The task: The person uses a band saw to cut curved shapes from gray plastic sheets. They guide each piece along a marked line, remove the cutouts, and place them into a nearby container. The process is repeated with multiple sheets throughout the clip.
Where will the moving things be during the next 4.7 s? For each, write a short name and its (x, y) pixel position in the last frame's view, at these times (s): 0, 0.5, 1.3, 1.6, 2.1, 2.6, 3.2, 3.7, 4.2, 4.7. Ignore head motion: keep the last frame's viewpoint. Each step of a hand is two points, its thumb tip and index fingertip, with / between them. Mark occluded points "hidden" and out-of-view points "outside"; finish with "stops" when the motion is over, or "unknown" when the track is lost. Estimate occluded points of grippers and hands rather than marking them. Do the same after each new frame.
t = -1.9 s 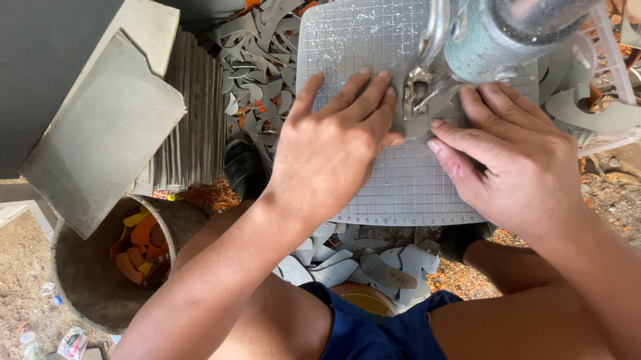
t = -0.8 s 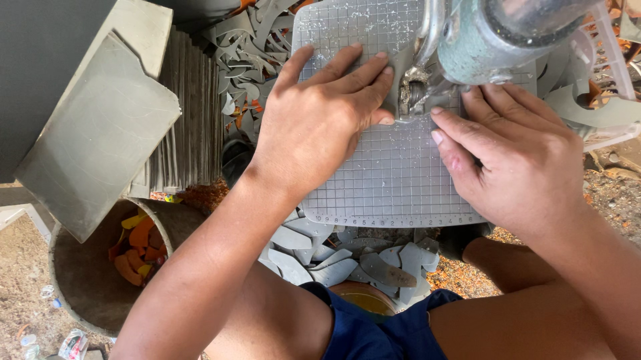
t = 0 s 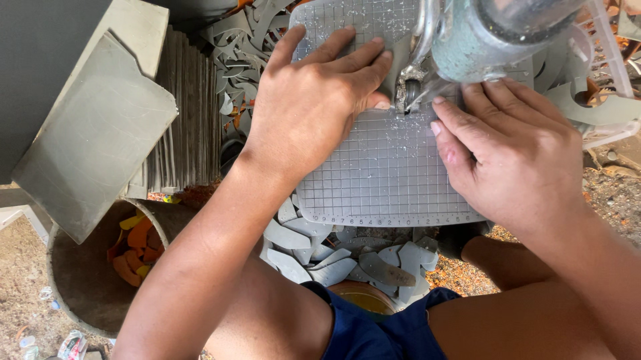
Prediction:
gray plastic piece: (431, 88) (573, 24) hidden hidden hidden hidden hidden hidden hidden hidden
curved gray plastic piece: hidden hidden hidden hidden (365, 241) (415, 210) (478, 156) (429, 198) (407, 161) (398, 141)
left hand: (382, 106)/(382, 56) (332, 40)/(354, 2) (298, 84)/(297, 64) (291, 88)/(288, 73) (292, 93)/(285, 81) (307, 97)/(304, 77) (345, 157)/(342, 137) (377, 202)/(383, 170) (352, 173)/(355, 143) (356, 162)/(348, 110)
right hand: (439, 121)/(441, 99) (520, 78)/(531, 59) (382, 242)/(384, 239) (377, 240)/(375, 222) (379, 234)/(362, 221) (481, 219)/(452, 174) (564, 187)/(549, 174) (462, 227)/(432, 186) (464, 204)/(443, 184) (454, 183)/(434, 162)

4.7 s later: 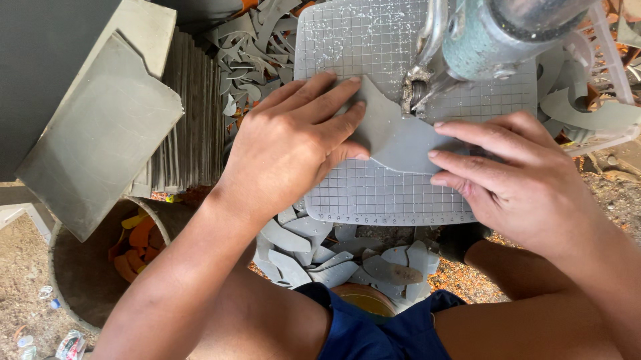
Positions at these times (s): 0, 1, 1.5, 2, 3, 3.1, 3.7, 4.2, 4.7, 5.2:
curved gray plastic piece: (403, 138) (420, 132) (436, 122) (438, 115) (409, 132) (408, 132) (414, 126) (407, 119) (415, 121) (406, 115)
left hand: (360, 159)/(353, 106) (381, 165)/(370, 114) (395, 166)/(384, 120) (405, 160)/(392, 121) (357, 180)/(369, 152) (364, 186)/(371, 153) (401, 195)/(388, 155) (423, 186)/(399, 156) (434, 186)/(402, 124) (377, 191)/(384, 131)
right hand: (457, 180)/(438, 160) (470, 140)/(468, 119) (482, 108)/(483, 88) (470, 88)/(474, 53) (424, 168)/(449, 126) (428, 161)/(451, 122) (445, 140)/(453, 107) (451, 129)/(453, 98) (454, 123)/(464, 95) (403, 176)/(442, 161)

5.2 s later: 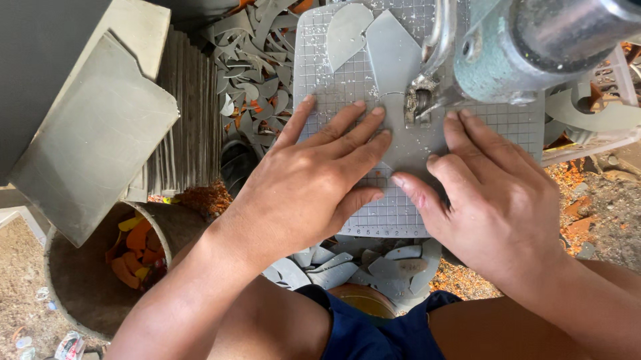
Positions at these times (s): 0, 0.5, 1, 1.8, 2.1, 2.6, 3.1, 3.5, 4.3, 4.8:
curved gray plastic piece: (405, 120) (403, 114) (400, 105) (394, 94) (390, 88) (384, 80) (379, 76) (372, 72) (365, 36) hidden
small gray plastic offcut: hidden hidden hidden hidden hidden hidden hidden hidden (388, 85) (375, 95)
left hand: (375, 197)/(382, 137) (377, 199)/(381, 132) (377, 200)/(381, 133) (374, 194)/(378, 127) (375, 194)/(377, 122) (373, 194)/(376, 122) (373, 193)/(372, 124) (371, 194)/(370, 126) (342, 132)/(368, 85) (358, 107)/(361, 79)
right hand: (402, 181)/(442, 167) (407, 174)/(444, 163) (414, 166)/(454, 152) (424, 145)/(459, 140) (424, 140)/(459, 134) (429, 129)/(458, 128) (434, 114)/(452, 107) (439, 107)/(464, 91) (453, 79)/(459, 54) (454, 114)/(458, 83)

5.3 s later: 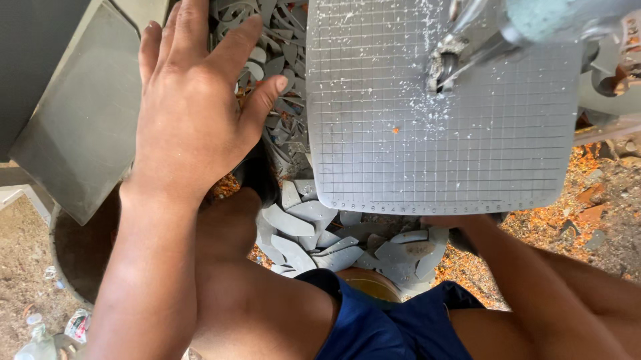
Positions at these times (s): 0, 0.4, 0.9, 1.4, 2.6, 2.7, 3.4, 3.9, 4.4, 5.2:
curved gray plastic piece: hidden (394, 233) (411, 284) (474, 133) (461, 116) (462, 117) (466, 114) (459, 112) (451, 111) (448, 110)
left hand: (279, 87)/(253, 23) (282, 102)/(262, 44) (299, 96)/(282, 40) (408, 214)/(403, 167) (405, 168)/(402, 144) (403, 167)/(400, 143) (388, 134)/(376, 101) (378, 107)/(348, 77) (377, 70)/(345, 40) (434, 188)/(397, 112)
right hand: (425, 219)/(424, 204) (407, 228)/(409, 220) (453, 287)/(422, 233) (508, 172)/(519, 122) (511, 129)/(504, 90) (512, 127)/(503, 89) (482, 154)/(513, 99) (462, 156)/(514, 112) (436, 150)/(498, 104) (491, 185)/(495, 139)

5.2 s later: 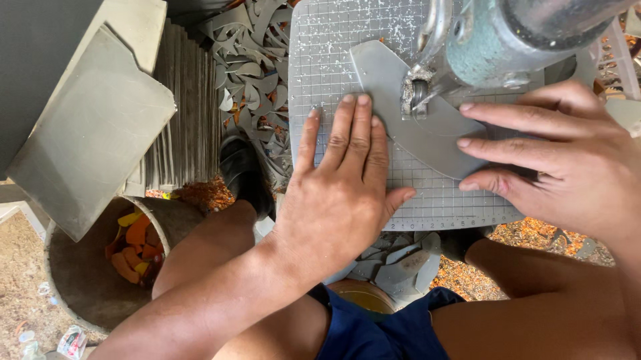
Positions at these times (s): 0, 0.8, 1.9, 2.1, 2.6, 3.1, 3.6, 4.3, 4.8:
curved gray plastic piece: (421, 120) (423, 121) (419, 116) (422, 120) (424, 115) (425, 113) (427, 106) (429, 100) (430, 93)
left hand: (410, 194)/(372, 124) (405, 167)/(373, 95) (419, 177)/(378, 137) (442, 180)/(387, 143) (422, 173)/(381, 131) (406, 165)/(380, 110) (399, 154)/(379, 96) (393, 134)/(385, 70) (393, 122)/(384, 58)
right hand: (467, 190)/(466, 146) (430, 198)/(448, 152) (461, 151)/(466, 99) (454, 144)/(460, 102) (452, 140)/(458, 110) (448, 141)/(452, 107) (454, 134)/(457, 98) (450, 134)/(463, 95) (451, 129)/(464, 94)

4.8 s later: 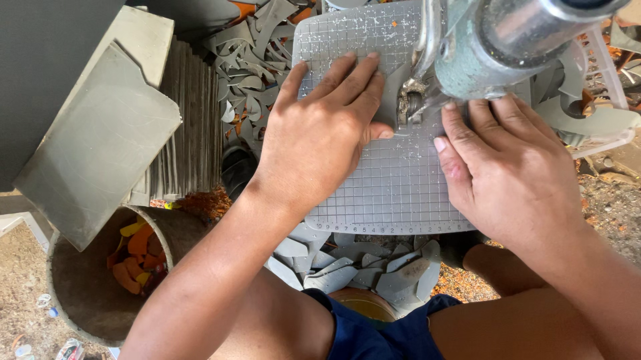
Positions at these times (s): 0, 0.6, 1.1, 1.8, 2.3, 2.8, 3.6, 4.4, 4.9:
curved gray plastic piece: (421, 108) (423, 101) (432, 88) hidden hidden hidden hidden hidden hidden
long curved gray plastic piece: hidden hidden hidden hidden hidden hidden (410, 263) (441, 189) (431, 143)
left hand: (386, 134)/(377, 76) (385, 127)/(380, 68) (380, 95)/(378, 45) (289, 91)/(279, 55) (248, 113)/(242, 96) (246, 119)/(240, 109) (276, 120)/(265, 103) (380, 229)/(372, 199) (388, 203)/(375, 179)
right hand: (440, 141)/(451, 109) (444, 142)/(452, 109) (447, 132)/(451, 103) (571, 92)/(602, 65) (388, 241)/(381, 227) (384, 241)/(378, 217) (489, 245)/(470, 205) (507, 208)/(507, 168) (467, 164)/(478, 126)

